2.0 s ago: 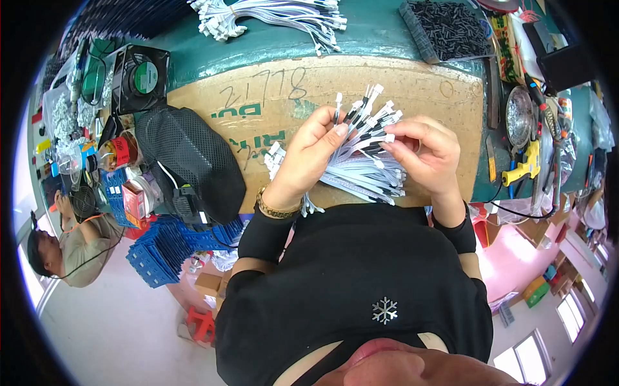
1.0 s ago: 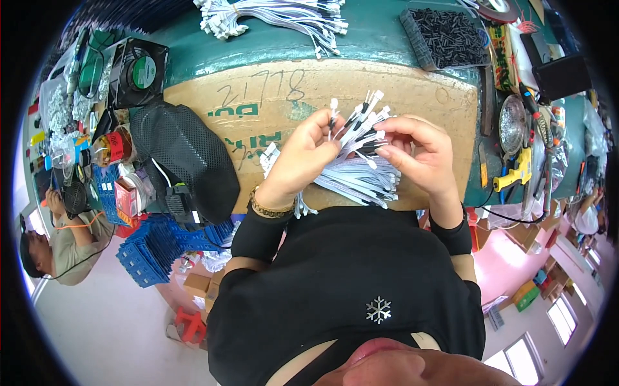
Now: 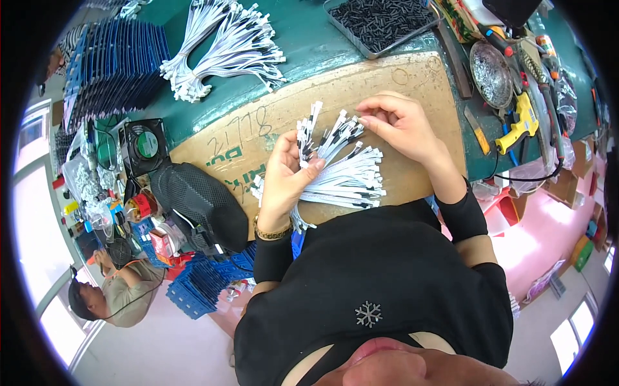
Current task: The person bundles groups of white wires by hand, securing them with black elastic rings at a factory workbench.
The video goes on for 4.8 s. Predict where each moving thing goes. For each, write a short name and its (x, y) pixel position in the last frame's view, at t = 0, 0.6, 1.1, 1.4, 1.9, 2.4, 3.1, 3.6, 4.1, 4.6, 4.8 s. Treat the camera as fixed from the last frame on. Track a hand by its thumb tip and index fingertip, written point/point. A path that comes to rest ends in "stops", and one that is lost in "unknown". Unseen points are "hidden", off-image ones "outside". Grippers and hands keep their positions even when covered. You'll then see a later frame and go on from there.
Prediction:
bundle of white wires: (327, 174) (320, 175) (324, 179) (322, 180) (321, 182) (318, 183) (319, 187) (311, 191) (321, 185) stops
left hand: (326, 163)/(310, 134) (305, 152)/(295, 135) (317, 159)/(309, 157) (311, 156)/(308, 154) (317, 158)/(318, 154) (314, 161)/(315, 155) (316, 162)/(322, 159) (304, 159)/(316, 161) (320, 172)/(318, 167) (308, 164)/(311, 161) (314, 166)/(314, 164)
right hand: (366, 122)/(360, 110) (330, 120)/(326, 115) (337, 138)/(336, 133) (326, 143)/(320, 141) (312, 151)/(302, 148) (331, 144)/(327, 133) (328, 151)/(328, 139) (307, 160)/(308, 155) (338, 151)/(335, 133) (367, 145)/(354, 123) (368, 144)/(343, 122)

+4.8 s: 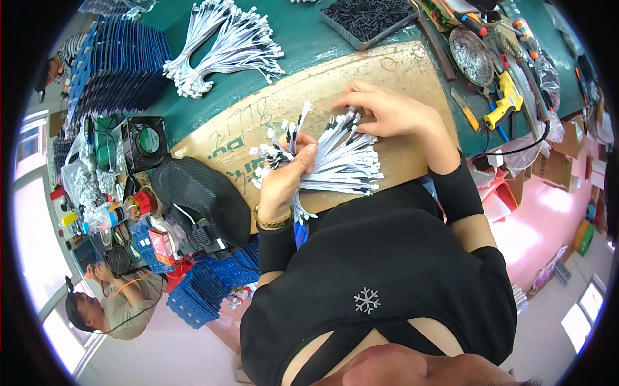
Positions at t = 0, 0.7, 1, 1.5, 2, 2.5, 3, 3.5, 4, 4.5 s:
bundle of white wires: (325, 165) (322, 168) (323, 170) (320, 171) (320, 171) (318, 164) (319, 133) (306, 131) (314, 122) (317, 118)
left hand: (316, 147)/(315, 147) (313, 143)/(316, 144) (314, 146)/(318, 145) (308, 145)/(311, 144) (310, 143)/(313, 142) (304, 130)/(306, 124) (319, 99)/(314, 86) (301, 95)/(295, 75) (310, 99)/(306, 96) (309, 103)/(305, 97)
right hand: (364, 128)/(339, 108) (356, 128)/(329, 118) (349, 133)/(334, 131) (336, 137)/(333, 137) (337, 140)/(341, 137) (326, 137)/(332, 134) (306, 103)/(309, 98) (285, 95)/(272, 86) (332, 59)/(322, 51) (339, 76)/(331, 67)

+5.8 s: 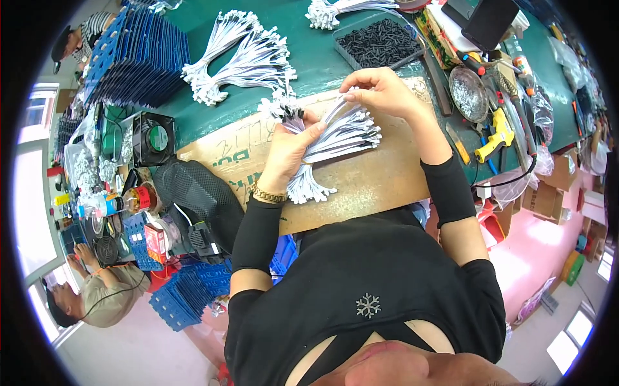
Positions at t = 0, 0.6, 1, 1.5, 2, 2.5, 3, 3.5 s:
left hand: (321, 124)/(318, 122) (311, 119)/(312, 116) (310, 121)/(309, 115) stops
right hand: (349, 99)/(341, 91) (349, 106)/(341, 75) (352, 90)/(350, 82) (365, 59)/(365, 54) (333, 73)/(323, 42) (328, 82)/(324, 48) (332, 88)/(340, 29) (333, 93)/(317, 41)

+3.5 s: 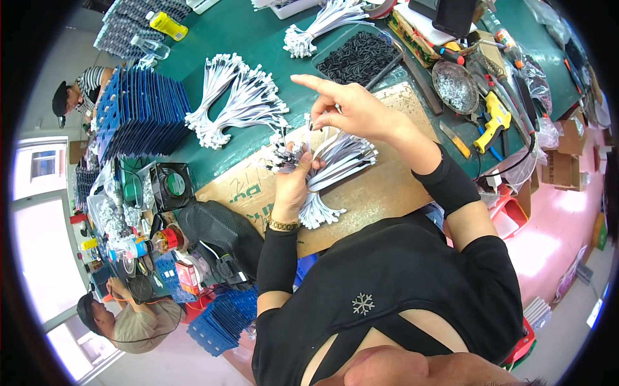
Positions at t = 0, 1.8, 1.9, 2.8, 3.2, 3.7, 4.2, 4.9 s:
right hand: (320, 122)/(294, 78) (316, 120)/(303, 102) (317, 121)/(303, 103) (320, 128)/(297, 79) (325, 136)/(299, 78) (351, 95)/(343, 85) (357, 75)/(355, 69) (341, 112)/(334, 108)

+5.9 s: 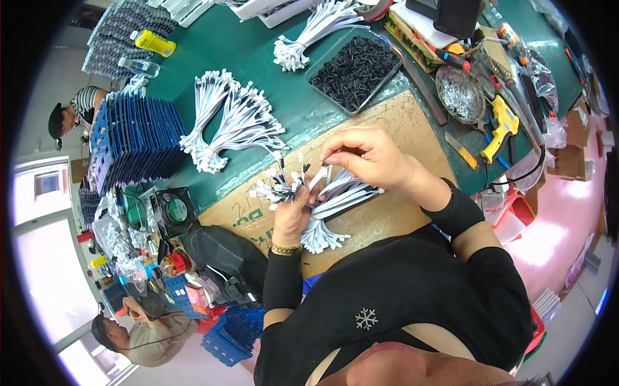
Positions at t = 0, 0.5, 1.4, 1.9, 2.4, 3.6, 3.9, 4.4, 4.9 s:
left hand: (305, 189)/(305, 184) (310, 190)/(310, 183) (313, 189)/(313, 182) (314, 188)/(313, 178) (318, 186)/(321, 180) (319, 188)/(323, 182) stops
right hand: (332, 160)/(324, 157) (335, 164)/(328, 162) (357, 91)/(353, 85) (350, 93)/(340, 89) (356, 165)/(348, 152) (355, 168)/(366, 98) (352, 161)/(360, 95) (359, 169)/(361, 117) (349, 172)/(348, 123)

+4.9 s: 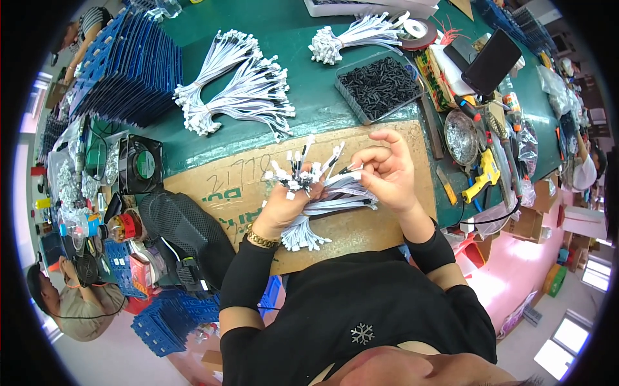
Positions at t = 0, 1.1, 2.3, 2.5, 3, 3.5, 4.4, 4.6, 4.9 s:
left hand: (321, 181)/(323, 180) (306, 180)/(308, 170) (307, 178)/(311, 171) (306, 178)/(310, 170) (307, 177)/(311, 170) (308, 176)/(310, 169) (307, 173)/(311, 165) (308, 173)/(312, 166) (314, 177)/(312, 162)
right hand: (358, 174)/(373, 128) (369, 105)/(365, 98) (377, 164)/(375, 158) (376, 165)/(374, 160) (374, 166)/(374, 160) (368, 182)/(371, 171) (366, 190)/(370, 188) (357, 184)/(360, 182) (342, 149)/(351, 125)

